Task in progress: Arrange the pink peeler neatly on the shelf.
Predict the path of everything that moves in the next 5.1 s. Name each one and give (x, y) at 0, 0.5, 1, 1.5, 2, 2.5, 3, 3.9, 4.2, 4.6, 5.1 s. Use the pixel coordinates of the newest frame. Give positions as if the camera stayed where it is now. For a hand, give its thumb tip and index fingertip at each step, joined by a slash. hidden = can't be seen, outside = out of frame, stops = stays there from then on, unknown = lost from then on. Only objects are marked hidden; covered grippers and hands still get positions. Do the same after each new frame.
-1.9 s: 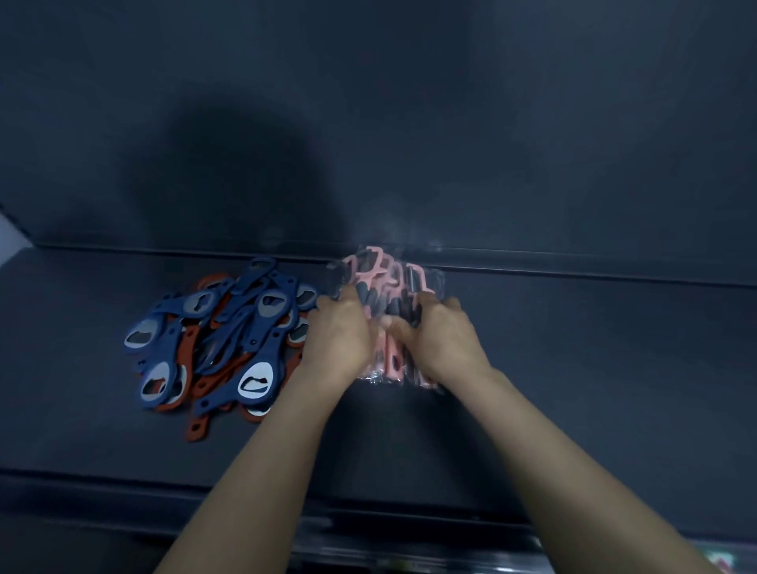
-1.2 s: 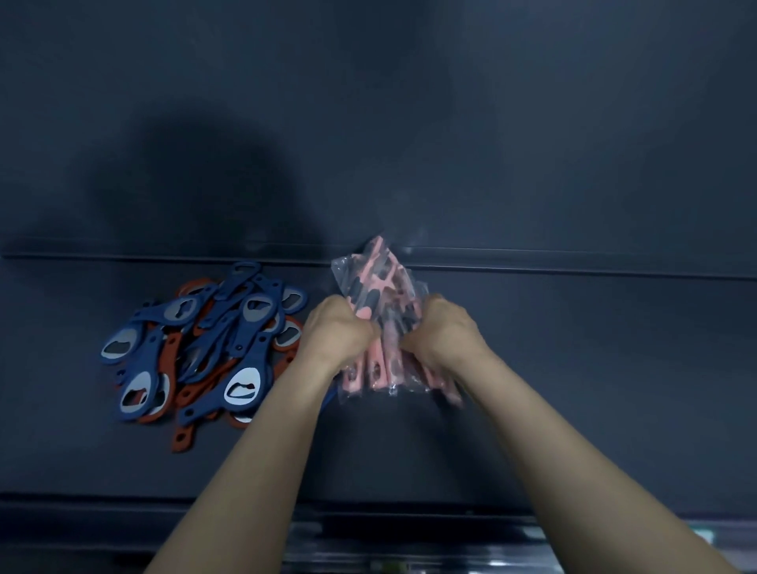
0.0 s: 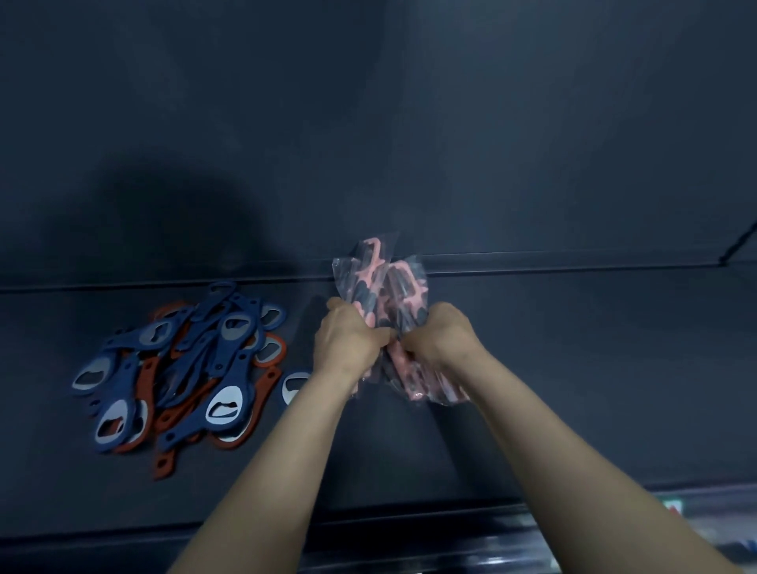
bunch of wrapped pink peelers: (362, 305) (375, 320) (408, 288) (739, 310) outside outside outside outside outside outside outside
bunch of wrapped pink peelers: (413, 329) (434, 318) (487, 288) outside outside outside outside hidden hidden hidden hidden
left hand: (393, 331)/(351, 312) (387, 345)/(350, 313) (426, 308)/(407, 295) outside/(729, 317) outside outside outside outside outside outside outside
right hand: (406, 344)/(414, 343) (430, 324)/(428, 321) (466, 294)/(484, 289) outside outside outside outside outside outside outside outside

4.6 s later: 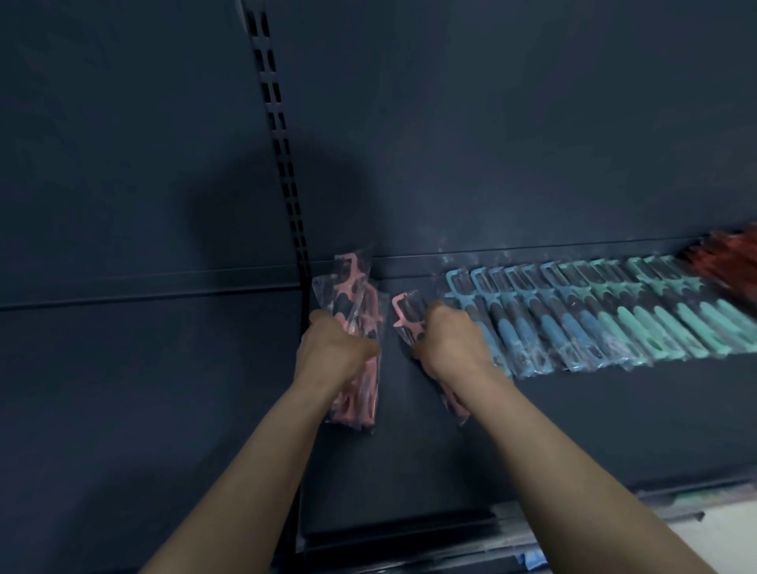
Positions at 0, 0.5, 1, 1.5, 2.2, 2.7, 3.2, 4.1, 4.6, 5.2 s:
bunch of wrapped pink peelers: (354, 338) (357, 342) (333, 343) (320, 345) (320, 345) (315, 345) (328, 348) hidden hidden hidden
pink peeler in plastic wrap: (426, 353) (444, 323) (445, 326) (452, 325) stops
pink peeler in plastic wrap: hidden (381, 352) (397, 338) (410, 325) (433, 327) stops
pink peeler in plastic wrap: hidden hidden hidden hidden hidden hidden hidden (332, 354) (344, 361) (395, 323)
pink peeler in plastic wrap: hidden hidden hidden hidden hidden hidden hidden (308, 361) (309, 368) (333, 342)
left hand: (372, 342)/(338, 323) (383, 339)/(356, 298) (415, 348)/(391, 332) (413, 326)/(403, 334) (423, 317)/(418, 303) (400, 302)/(397, 292) (335, 342)/(304, 326) (268, 330)/(233, 318) (326, 358)/(297, 363) (334, 332)/(338, 344)
right hand: (421, 338)/(434, 321) (452, 306)/(453, 303) (446, 303)/(453, 293) (447, 313)/(448, 306) (454, 311)/(451, 303) (456, 297)/(450, 287) (340, 346)/(353, 341) (322, 343)/(324, 327) (332, 362)/(336, 351) (395, 321)/(403, 306)

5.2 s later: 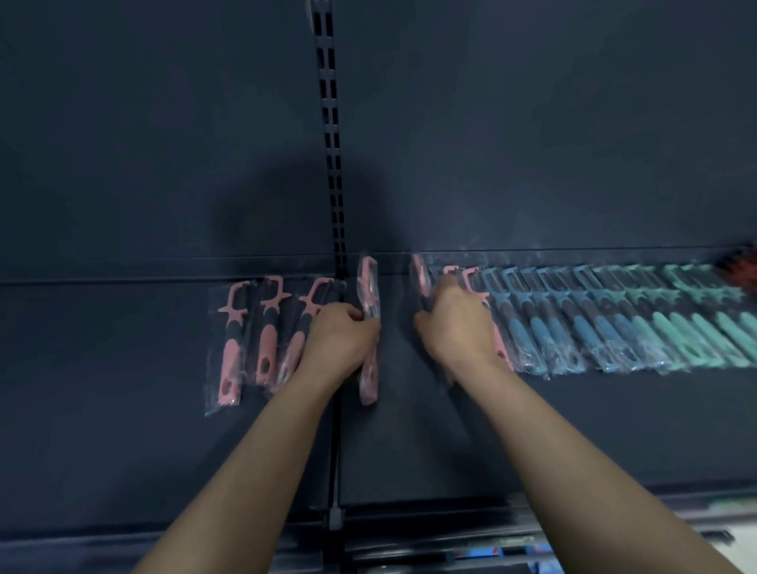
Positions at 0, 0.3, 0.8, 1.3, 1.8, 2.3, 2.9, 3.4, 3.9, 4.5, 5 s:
pink peeler in plastic wrap: (429, 314) (447, 305) (435, 321) (442, 317) stops
pink peeler in plastic wrap: (369, 329) (390, 328) (402, 327) (412, 320) (426, 323) (430, 323) (411, 321) stops
pink peeler in plastic wrap: (300, 333) (300, 333) (300, 333) (300, 333) (300, 333) (300, 333) (308, 324) (303, 338) (355, 317) (402, 323) (410, 323)
pink peeler in plastic wrap: (270, 330) (270, 330) (270, 330) (270, 330) (270, 330) (270, 330) (270, 330) (258, 329) (287, 309) (368, 317) (387, 321)
left hand: (371, 320)/(373, 331) (391, 319)/(392, 330) (402, 322)/(395, 312) (406, 319)/(409, 318) (413, 318)/(415, 320) (410, 304)/(420, 308) (295, 308)/(298, 304) (267, 340)/(244, 348) (286, 325)/(273, 342) (372, 319)/(371, 336) (385, 322)/(381, 330)
right hand: (429, 312)/(437, 299) (460, 309)/(453, 275) (433, 308)/(436, 310) (477, 307)/(464, 304) (481, 305)/(463, 307) (485, 308)/(465, 306) (341, 311)/(343, 301) (294, 334)/(298, 325) (358, 320)/(365, 302) (408, 314)/(409, 308) (415, 311)/(414, 312)

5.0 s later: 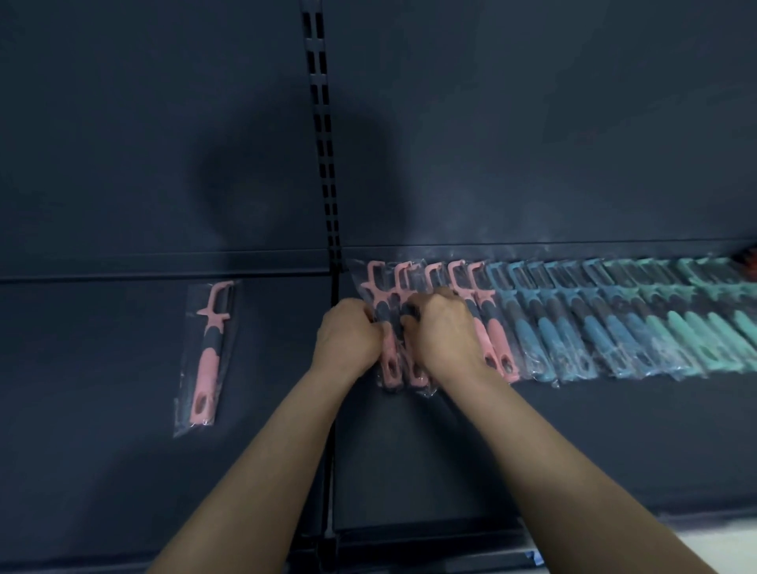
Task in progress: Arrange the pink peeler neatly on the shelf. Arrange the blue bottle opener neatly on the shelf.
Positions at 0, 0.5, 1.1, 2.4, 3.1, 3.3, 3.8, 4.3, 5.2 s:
pink peeler in plastic wrap: (409, 324) (411, 324) (410, 323) hidden (384, 325) stops
pink peeler in plastic wrap: (384, 323) (386, 324) (386, 323) (377, 325) (359, 327) (361, 325) hidden hidden hidden
pink peeler in plastic wrap: (209, 353) (209, 353) (209, 353) (287, 333) (357, 327) (359, 326) (361, 330) (358, 321) (358, 321)
left hand: (383, 323)/(379, 331) (384, 314)/(387, 309) (384, 328)/(389, 318) (284, 329)/(273, 321) (355, 309)/(359, 308) (355, 310)/(360, 305) (371, 298)/(372, 289) (378, 318)/(381, 301) outside
right hand: (415, 312)/(414, 312) (433, 312)/(419, 310) (432, 313)/(414, 305) (367, 315)/(365, 310) (409, 320)/(405, 313) (410, 321)/(404, 313) (436, 321)/(433, 323) (430, 343)/(435, 334) outside

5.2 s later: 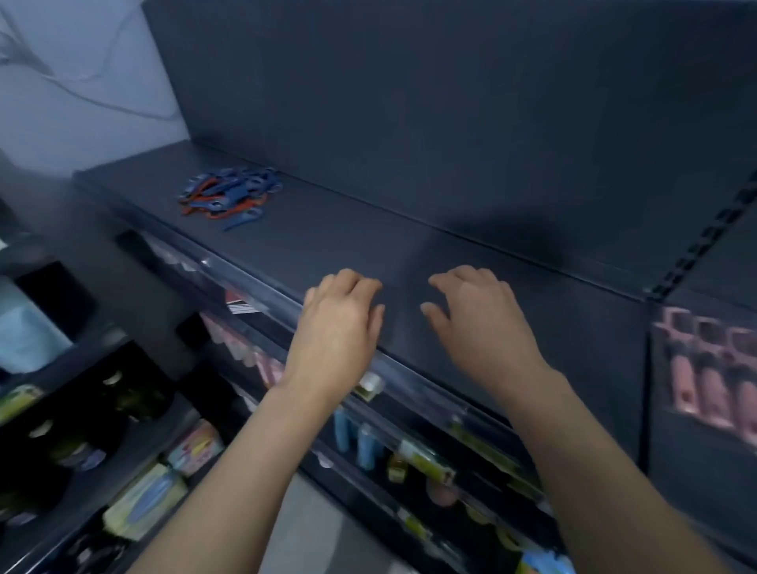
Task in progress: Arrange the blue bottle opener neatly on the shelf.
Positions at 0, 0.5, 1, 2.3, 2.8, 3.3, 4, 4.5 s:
blue bottle opener: hidden hidden hidden (274, 183) (283, 184) (295, 179) (317, 221) (322, 223)
blue bottle opener: hidden hidden hidden (261, 178) (270, 182) (279, 171) (307, 198) (314, 201)
bunch of blue bottle openers: (237, 192) (237, 192) (237, 192) (240, 188) (247, 192) (260, 192) (275, 198) (283, 189)
left hand: (375, 306)/(375, 286) (179, 245)/(181, 229) (182, 193)/(181, 184) (241, 191)/(251, 171) (249, 194)/(255, 175) (255, 183)/(258, 178) (276, 207)/(283, 188) (274, 193)/(281, 184)
right hand: (422, 295)/(428, 277) (215, 239)/(229, 226) (213, 183)/(223, 179) (245, 191)/(263, 179) (271, 187)/(279, 187) (288, 175)/(290, 178) (320, 195)/(323, 192) (325, 199)/(324, 195)

